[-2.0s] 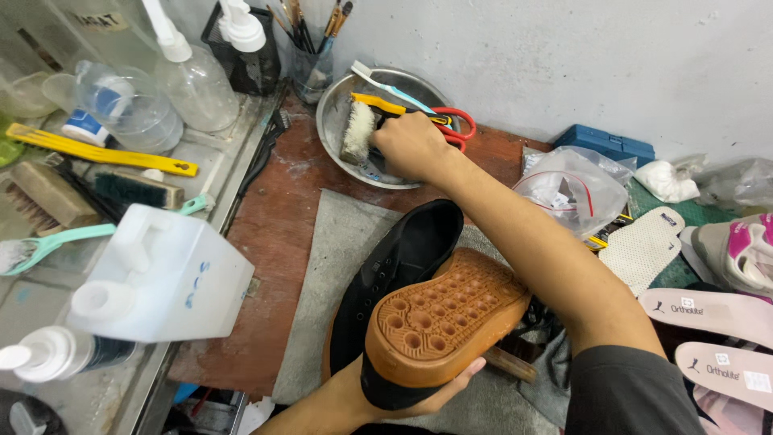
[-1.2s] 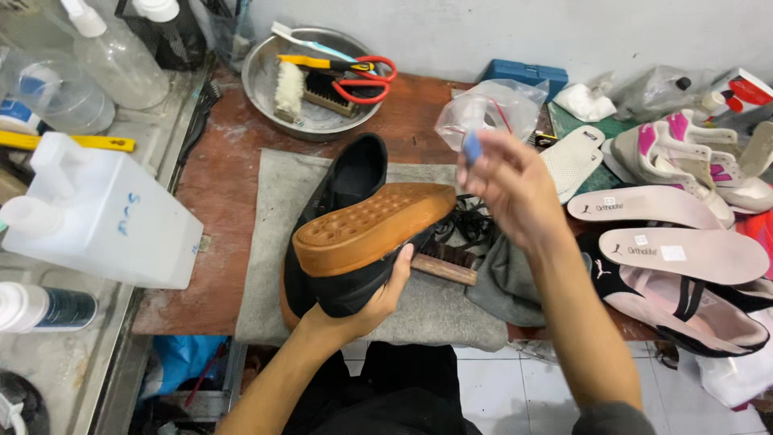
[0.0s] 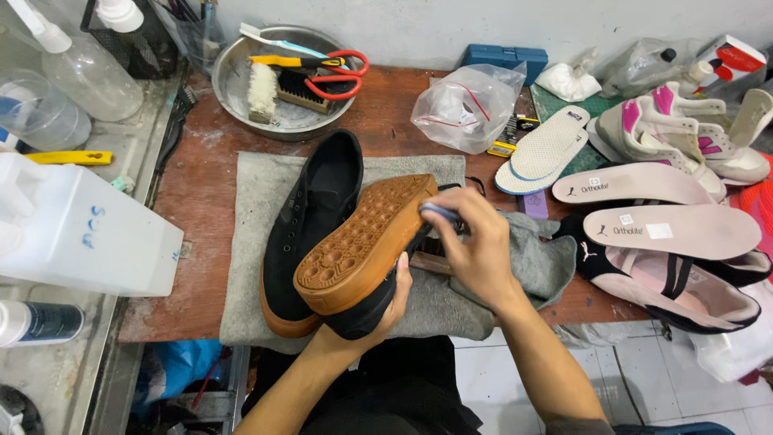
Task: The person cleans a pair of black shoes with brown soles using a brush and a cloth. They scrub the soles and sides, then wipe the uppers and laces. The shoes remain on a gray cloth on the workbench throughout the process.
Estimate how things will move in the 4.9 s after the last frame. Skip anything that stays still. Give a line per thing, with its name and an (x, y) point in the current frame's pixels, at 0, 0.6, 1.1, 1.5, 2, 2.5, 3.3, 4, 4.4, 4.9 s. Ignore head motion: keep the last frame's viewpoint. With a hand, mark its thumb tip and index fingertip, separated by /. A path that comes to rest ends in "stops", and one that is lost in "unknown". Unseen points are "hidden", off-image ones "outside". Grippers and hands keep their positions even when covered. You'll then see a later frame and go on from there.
small blue eraser block: (440, 213) (439, 217) (442, 214) (434, 233) (439, 231) (444, 224) (446, 227) (449, 222) (447, 231) (451, 228)
left hand: (410, 262)/(403, 250) (394, 256)/(413, 245) (390, 256)/(409, 244) (390, 257)/(409, 244) (392, 259)/(411, 246) (393, 258)/(413, 245) (396, 256)/(418, 242) (387, 257)/(419, 246) (386, 263)/(419, 245) (390, 255)/(417, 240)
right hand: (423, 218)/(427, 213) (423, 222)/(422, 217) (427, 218)/(426, 212) (421, 237)/(417, 230) (424, 235)/(421, 228) (432, 228)/(429, 221) (435, 232)/(429, 222) (437, 226)/(436, 221) (434, 236)/(433, 230) (437, 233)/(434, 225)

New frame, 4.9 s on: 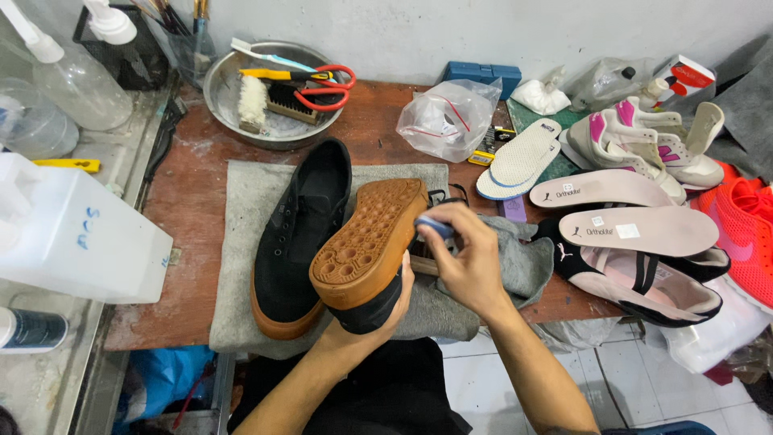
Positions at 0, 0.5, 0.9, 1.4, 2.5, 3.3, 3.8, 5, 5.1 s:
small blue eraser block: (435, 226) (434, 221) (429, 229) (414, 234) (406, 243) (403, 240) (402, 247) (412, 225) (405, 241)
right hand: (422, 231)/(419, 223) (422, 226)/(420, 219) (417, 236)/(414, 229) (411, 241)/(409, 228) (412, 245)/(399, 240) (407, 242)/(399, 236) (408, 247)/(398, 245) (416, 231)/(410, 222) (410, 245)/(402, 238)

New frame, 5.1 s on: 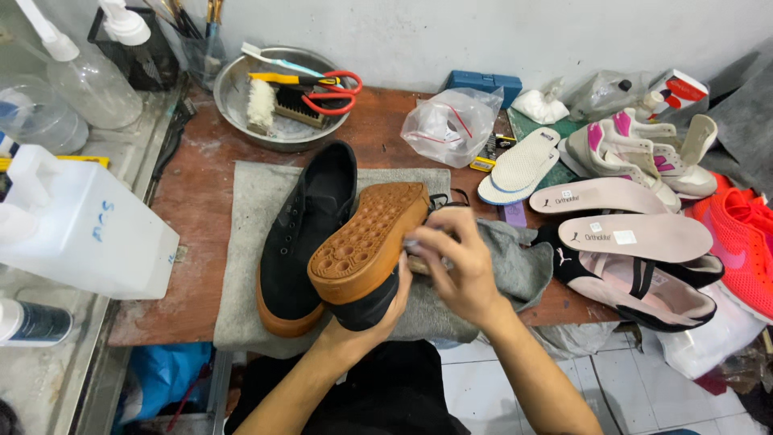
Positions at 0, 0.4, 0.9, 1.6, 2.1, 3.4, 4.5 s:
small blue eraser block: (413, 243) (409, 240) (398, 265) (410, 249) (422, 219) hidden (432, 235)
wooden shoe brush with dark bristles: (418, 265) (418, 265) (418, 265) (418, 265) (418, 265) (415, 242) (419, 275)
right hand: (417, 247)/(411, 240) (412, 245)/(403, 237) (401, 267)/(391, 263) (415, 251)/(409, 246) (421, 231)/(416, 223) (426, 273)/(434, 234) (419, 296)/(431, 267)

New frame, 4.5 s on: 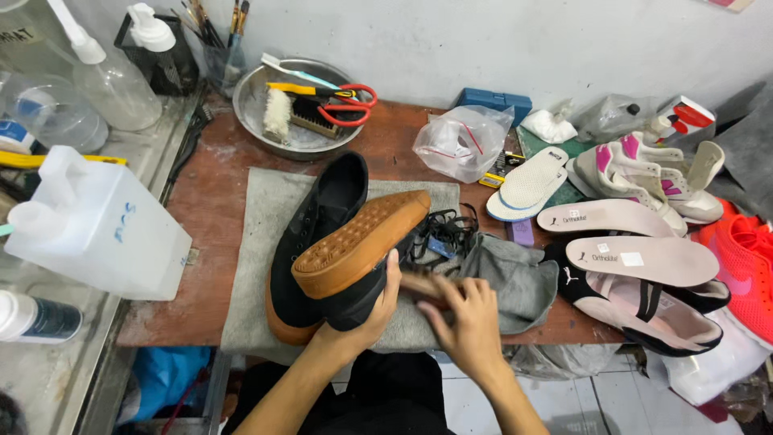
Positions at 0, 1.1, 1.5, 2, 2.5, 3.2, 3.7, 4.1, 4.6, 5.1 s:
small blue eraser block: (441, 248) (437, 236) (437, 225) (434, 230) (435, 237) (429, 241) (435, 232) (429, 256) stops
left hand: (393, 271)/(395, 252) (395, 272)/(404, 256) (401, 274)/(411, 258) (401, 276)/(411, 258) (401, 278)/(413, 260) (401, 280)/(415, 262) (401, 282)/(415, 263) (402, 284)/(417, 265) (399, 277)/(421, 258) (398, 275)/(416, 258)
right hand: (426, 307)/(438, 279) (436, 245)/(438, 232) (433, 234)/(432, 226) (429, 235)/(425, 228) (428, 241)/(426, 234) (422, 245)/(420, 239) (425, 241)/(426, 233) (422, 255)/(421, 247) stops

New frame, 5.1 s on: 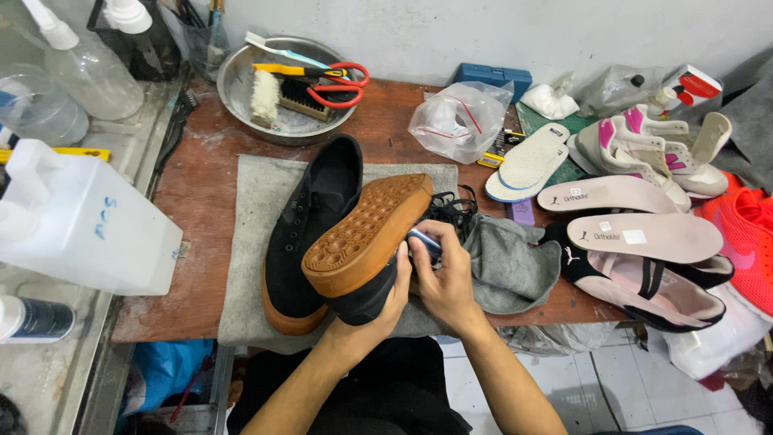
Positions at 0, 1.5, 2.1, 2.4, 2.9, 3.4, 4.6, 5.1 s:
black shoe with brown sole: (365, 247) (366, 246) (368, 246) (369, 248) (360, 247) (358, 243) (353, 229) (370, 122)
small blue eraser block: (425, 242) (428, 242) (430, 242) (431, 232) (455, 239) stops
wooden shoe brush with dark bristles: (414, 288) (414, 288) (414, 288) (414, 288) (414, 288) (500, 245) (463, 211) (428, 294)
left hand: (395, 262)/(413, 244) (396, 259)/(417, 247) (383, 260)/(409, 245) (387, 268)/(405, 251) (388, 269)/(410, 250) (389, 270)/(404, 249) (377, 247)/(402, 224) (422, 140)/(381, 173)
right hand: (418, 242)/(418, 235) (419, 243)/(421, 234) (420, 244)/(422, 235) (423, 235)/(423, 225) (436, 253)/(455, 229) (519, 255)/(495, 237) (452, 248)/(450, 214) (447, 291)/(450, 258)

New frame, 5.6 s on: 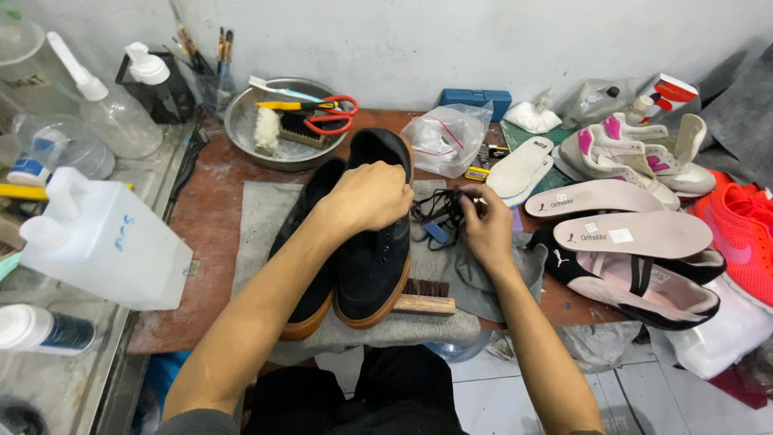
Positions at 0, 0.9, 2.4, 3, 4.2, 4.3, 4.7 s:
black shoelaces: (444, 211) (437, 140) (450, 221) (384, 171) (433, 196) (438, 185) (396, 171)
left hand: (406, 194)/(392, 199) (386, 157)/(408, 147) (308, 177)/(273, 117) (324, 165)/(335, 175) (415, 213)/(423, 172) (415, 191)/(425, 170) (394, 181)/(396, 162)
right hand: (463, 202)/(461, 192) (472, 146)/(468, 143) (460, 157)/(445, 171) (436, 164)/(438, 178) (450, 157)/(428, 179) (456, 154)/(436, 172) (402, 208)/(411, 158)

